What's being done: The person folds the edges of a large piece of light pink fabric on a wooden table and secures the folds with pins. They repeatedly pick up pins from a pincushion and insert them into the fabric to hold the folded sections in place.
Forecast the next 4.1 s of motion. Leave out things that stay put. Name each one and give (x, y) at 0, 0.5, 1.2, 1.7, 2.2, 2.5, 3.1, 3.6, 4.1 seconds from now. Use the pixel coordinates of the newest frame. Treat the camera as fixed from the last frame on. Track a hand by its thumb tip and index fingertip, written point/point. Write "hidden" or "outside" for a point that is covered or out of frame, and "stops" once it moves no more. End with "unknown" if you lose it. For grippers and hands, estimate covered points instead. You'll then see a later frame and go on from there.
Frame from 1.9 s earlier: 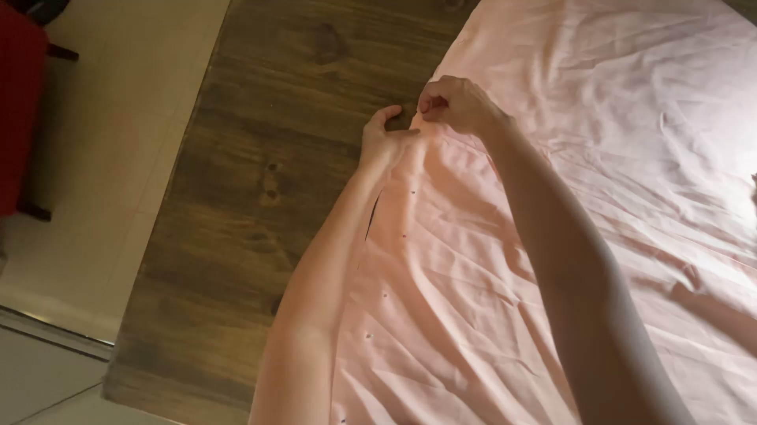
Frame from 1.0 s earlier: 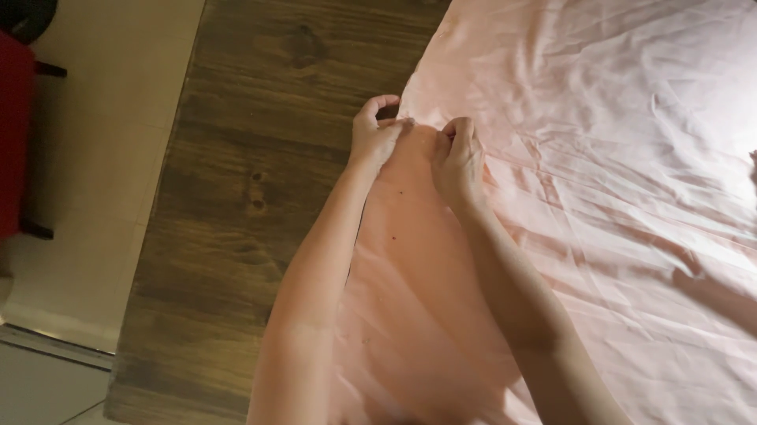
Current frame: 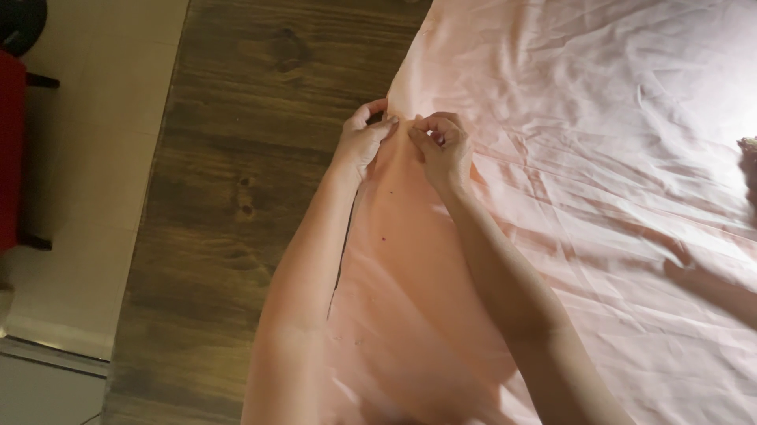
light pink fabric: (550, 207) (556, 201) (490, 177) (484, 176) (473, 173) (506, 144) (517, 149) (518, 148) (525, 151)
pale-headed sewing pin: (412, 125) (421, 121) (404, 110) stops
left hand: (398, 118)/(389, 102) (425, 69)/(414, 36) (422, 45)/(408, 15) (423, 46)/(404, 43) (427, 50)/(417, 37) (421, 79)/(438, 30) (422, 63)/(437, 27) (425, 57)/(435, 26) (428, 67)/(435, 27)
right hand: (412, 131)/(417, 133) (429, 138)/(428, 126) (446, 29)/(443, 24) unknown

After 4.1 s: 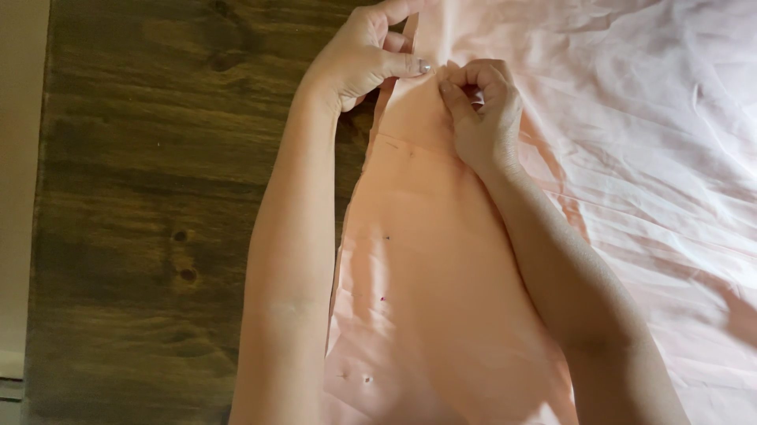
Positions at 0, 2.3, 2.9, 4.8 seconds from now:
light pink fabric: (568, 195) outside outside (527, 234)
light-headed sewing pin: hidden hidden outside (190, 23)
left hand: (431, 71)/(440, 7) outside outside unknown
right hand: (450, 87)/(456, 90) (677, 238)/(679, 237) outside (205, 24)/(204, 29)

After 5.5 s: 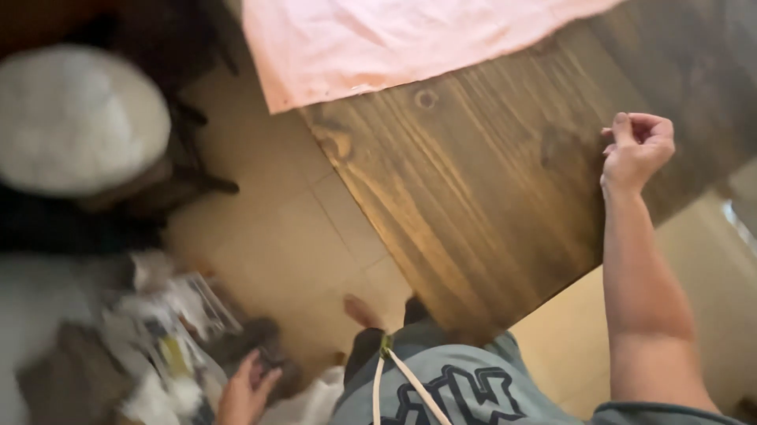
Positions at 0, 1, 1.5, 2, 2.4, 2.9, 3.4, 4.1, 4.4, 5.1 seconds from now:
light pink fabric: (390, 35) (390, 35) outside outside outside outside outside outside outside outside
light-headed sewing pin: (607, 131) (429, 181) (421, 163) (471, 116) (502, 69) (503, 57) hidden hidden hidden (540, 32)
left hand: (280, 369)/(261, 350) (403, 79)/(410, 58) (410, 87)/(406, 81) (407, 76)/(405, 75) (403, 64)/(404, 66) (404, 66)/(405, 64) (428, 90)/(434, 87) (447, 32)/(466, 35) (440, 24)/(451, 26) (441, 53)/(450, 57)
right hand: (620, 114)/(629, 123) (439, 186)/(441, 190) (427, 166)/(431, 172) (469, 118)/(478, 111) (498, 63)/(509, 60) (499, 54)/(501, 53) (465, 49)/(471, 59) (476, 44)/(486, 53) (519, 12)/(524, 13) (548, 28)/(558, 22)

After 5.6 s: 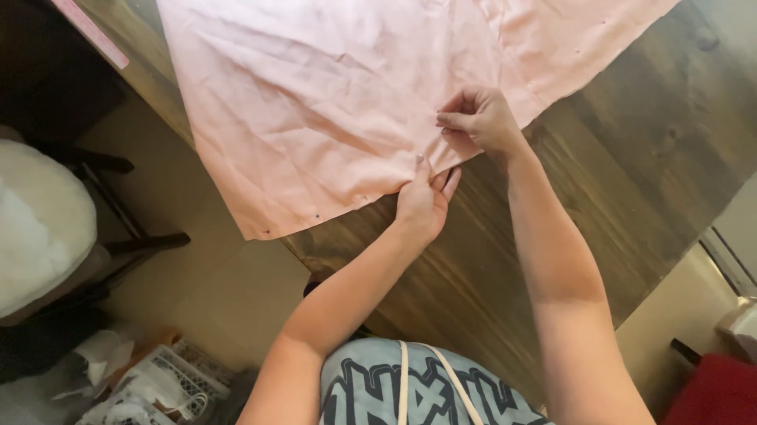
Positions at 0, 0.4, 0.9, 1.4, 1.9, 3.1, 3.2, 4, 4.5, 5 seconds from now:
light pink fabric: (373, 77) (362, 87) (354, 82) (350, 73) (366, 86) (379, 85) (379, 86) (399, 97) (405, 83) (391, 84)
light-headed sewing pin: (436, 116) (474, 101) (466, 103) (458, 104) (450, 106) (436, 122) (436, 122) hidden hidden hidden
thin sewing pin: (365, 197) (365, 197) (365, 197) (365, 197) (365, 197) (365, 197) (365, 197) (365, 197) (368, 194) (408, 132)
left hand: (422, 157)/(433, 147) (419, 154)/(432, 148) (395, 133)/(420, 128) (394, 133)/(419, 126) (420, 157)/(432, 150) (452, 139)/(459, 137) (450, 139)/(450, 135) (441, 182)/(426, 168) (444, 193)/(434, 171) (385, 169)/(394, 159)
right hand: (435, 119)/(444, 118) (471, 97)/(475, 93) (507, 150)/(513, 138) (493, 165)/(489, 158) (448, 108)/(462, 105) (437, 121)/(444, 120) (436, 120)/(444, 121) (385, 195)/(379, 186) (375, 198)/(379, 191) (418, 122)/(409, 135)

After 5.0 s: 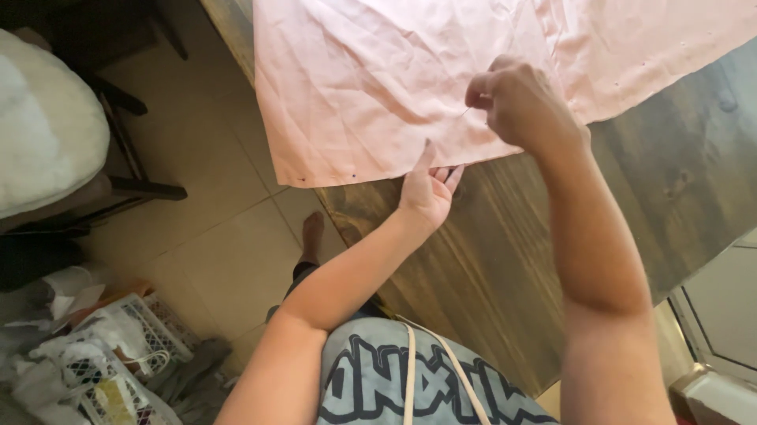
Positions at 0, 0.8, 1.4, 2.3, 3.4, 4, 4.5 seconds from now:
light pink fabric: (455, 65) (466, 59) (468, 61) (470, 58) (437, 46) stops
thin sewing pin: (466, 109) (428, 122) (432, 130) (429, 128) (433, 142) stops
left hand: (431, 143)/(437, 139) (424, 143)/(422, 147) (434, 147)/(425, 145) (433, 145)/(433, 142) (384, 187)/(373, 169) (376, 193)/(366, 171) (379, 189)/(366, 170)
right hand: (480, 100)/(468, 111) (431, 123)/(426, 110) (435, 128)/(435, 115) (428, 130)/(432, 125) (355, 183)/(355, 174) (349, 187)/(351, 179) (390, 171)/(379, 166)

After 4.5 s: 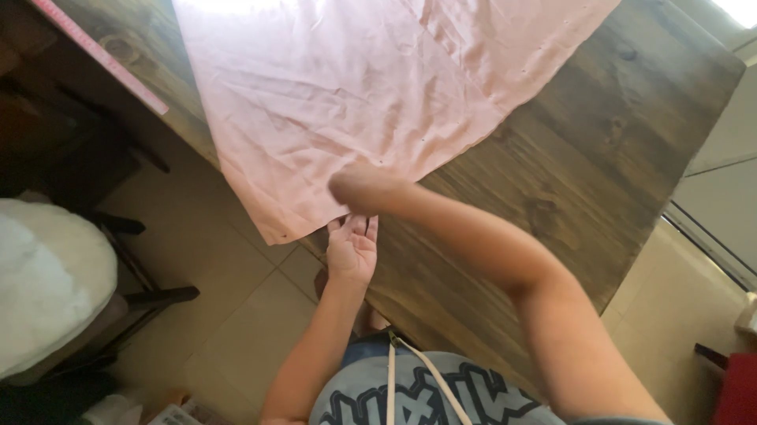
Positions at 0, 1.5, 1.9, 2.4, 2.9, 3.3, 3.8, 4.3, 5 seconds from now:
light pink fabric: (361, 83) (381, 99) (377, 96) (380, 100) (382, 97) (367, 110) (366, 111) (362, 109) (362, 104)
red-headed sewing pin: (283, 236) (283, 236) (283, 236) (283, 236) (283, 236) (283, 236) (285, 235) (283, 197) (278, 206)
left hand: (355, 217)/(339, 205) (330, 205)/(336, 199) (333, 202)/(330, 198) (347, 195)/(329, 193) (352, 201)/(328, 194) (301, 227)/(291, 220) (308, 228)/(293, 221) (279, 217)/(284, 214) (280, 218)/(287, 219)
right hand: (356, 197)/(346, 197) (329, 180)/(327, 169) (327, 183)/(326, 171) (324, 181)/(324, 170) (321, 181)/(327, 175) (302, 206)/(293, 196) (289, 233)/(292, 224) (293, 193)/(285, 191) (276, 201)/(272, 193)

